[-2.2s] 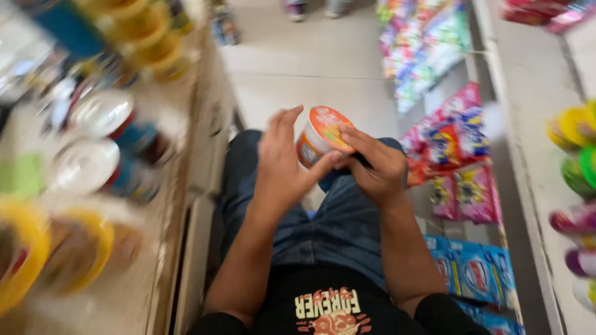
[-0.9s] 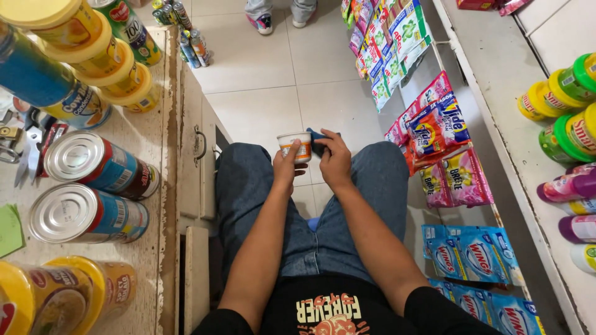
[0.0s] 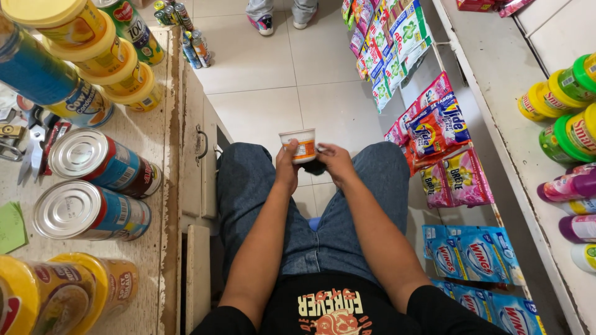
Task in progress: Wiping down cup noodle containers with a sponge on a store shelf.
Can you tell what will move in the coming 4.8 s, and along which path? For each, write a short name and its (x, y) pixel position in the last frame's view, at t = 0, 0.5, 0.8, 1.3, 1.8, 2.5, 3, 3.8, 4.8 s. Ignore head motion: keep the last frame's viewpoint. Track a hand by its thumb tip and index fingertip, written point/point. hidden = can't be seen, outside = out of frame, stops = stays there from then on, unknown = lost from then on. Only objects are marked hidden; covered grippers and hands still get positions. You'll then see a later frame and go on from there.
white and orange noodle cup: (299, 146) (293, 143) (292, 140) (291, 141) (292, 140) (279, 139) (287, 139) stops
blue, black and teal wiping cloth: (315, 165) (315, 155) (317, 152) (311, 171) (319, 157) (293, 137) (300, 142) stops
left hand: (291, 141)/(299, 139) (284, 138)/(295, 137) (278, 137)/(297, 136) (278, 136)/(293, 136) (283, 136)/(295, 140) (281, 138)/(297, 138) (289, 139)/(303, 138) (279, 140)/(297, 137) (289, 140)/(303, 139)
right hand: (315, 153)/(317, 143) (322, 145)/(321, 147) (326, 140)/(329, 140) (308, 158)/(303, 156) (326, 142)/(324, 140) (293, 160)/(292, 148) (295, 157)/(300, 131) (292, 166)/(294, 139) (300, 155)/(309, 130)

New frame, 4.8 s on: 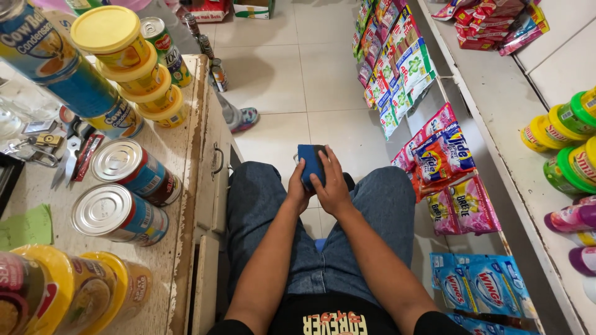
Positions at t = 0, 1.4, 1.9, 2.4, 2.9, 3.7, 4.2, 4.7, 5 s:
white and orange noodle cup: (298, 160) (304, 162) (303, 163) (308, 171) stops
blue, black and teal wiping cloth: (312, 164) (318, 167) (320, 167) (324, 171) (328, 172) stops
left hand: (301, 160)/(314, 160) (306, 163)/(315, 161) (307, 163)/(316, 163) (308, 165)/(321, 168) (309, 164)/(323, 167) (306, 165)/(324, 172) (308, 163)/(325, 176) (304, 165)/(319, 168) (303, 164)/(320, 171)
right hand: (312, 175)/(321, 151) (314, 172)/(332, 152) (322, 167)/(324, 164) (318, 171)/(321, 164) (329, 162)/(327, 160) (324, 169)/(322, 164) (332, 162)/(328, 167) (316, 183)/(321, 162) (329, 164)/(324, 165)

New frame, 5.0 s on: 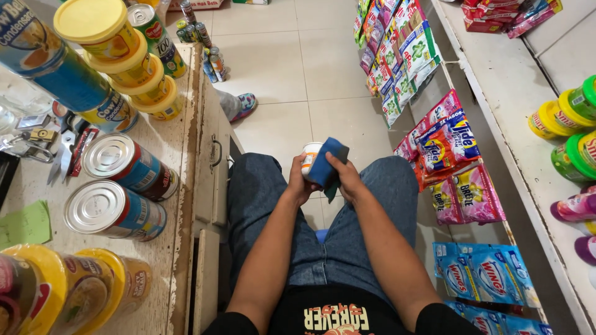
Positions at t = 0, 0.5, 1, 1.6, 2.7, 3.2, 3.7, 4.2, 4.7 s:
left hand: (303, 154)/(320, 161) (304, 154)/(321, 161) (301, 154)/(318, 160) (304, 154)/(319, 160) (310, 157)/(323, 167) (319, 159)/(323, 166) (311, 156)/(320, 167) (303, 153)/(317, 155) (309, 153)/(323, 164)
right hand: (330, 154)/(324, 154) (323, 160)/(321, 155) (329, 157)/(323, 154) (319, 168)/(319, 154) (331, 152)/(326, 156) (340, 147)/(327, 152) (334, 150)/(325, 151) (316, 175)/(324, 151) (330, 154)/(328, 153)

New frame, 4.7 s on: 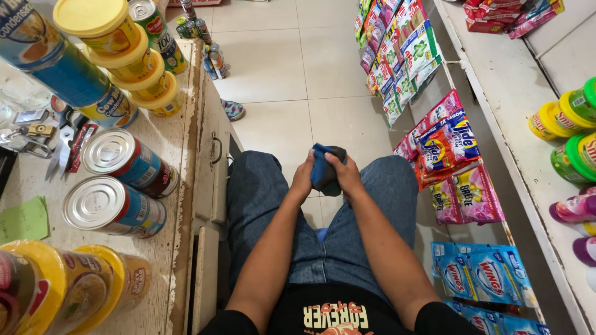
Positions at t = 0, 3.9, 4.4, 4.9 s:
blue, black and teal wiping cloth: (327, 167) (318, 158) stops
right hand: (329, 154)/(328, 153) (326, 140)/(313, 143) stops

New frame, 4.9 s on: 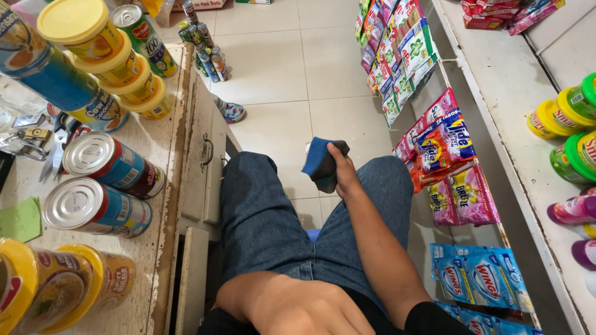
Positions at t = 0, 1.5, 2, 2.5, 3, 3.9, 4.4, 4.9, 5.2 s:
white and orange noodle cup: (308, 149) hidden hidden (310, 152) (299, 161) (297, 158) (315, 156) (294, 157) (289, 163)
blue, black and teal wiping cloth: (323, 162) (324, 163) (324, 163) (326, 154) (317, 166) (318, 161) (314, 174) (309, 164) (309, 162)
left hand: outside (337, 330)/(324, 321) (365, 324)/(389, 319) (337, 192)/(332, 189) (317, 185)/(301, 138) (315, 179)/(302, 146) (307, 174)/(306, 151) (315, 177)/(303, 149) (315, 179)/(301, 150)
right hand: (332, 143)/(322, 147) (332, 146)/(322, 148) (332, 145)/(324, 148) (333, 148)/(324, 152) (322, 152)/(316, 152) (327, 151)/(320, 152) (315, 162)/(320, 154) (322, 152)/(318, 149) (308, 171)/(320, 153)

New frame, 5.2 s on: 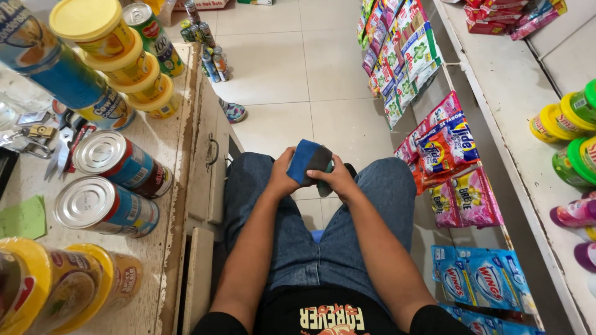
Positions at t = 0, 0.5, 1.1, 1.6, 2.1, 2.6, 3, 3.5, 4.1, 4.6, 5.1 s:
white and orange noodle cup: (291, 165) (299, 169) (292, 162) (302, 170) (300, 169) (301, 170) (301, 169) (304, 167) (299, 166) (303, 168) (310, 164)
blue, black and teal wiping cloth: (310, 164) (315, 166) (312, 162) (319, 173) (318, 174) (320, 168) (320, 165) (323, 168) (318, 165) (319, 164) (326, 165)
right hand: (309, 173)/(321, 155) (316, 161)/(326, 151) (314, 171)/(323, 150) (322, 156)/(318, 158) (319, 160)/(319, 158) (324, 157)/(321, 155) (320, 160)/(320, 156) (326, 155)/(323, 156) (313, 170)/(319, 156) (321, 159)/(323, 155) (327, 153)/(324, 157)

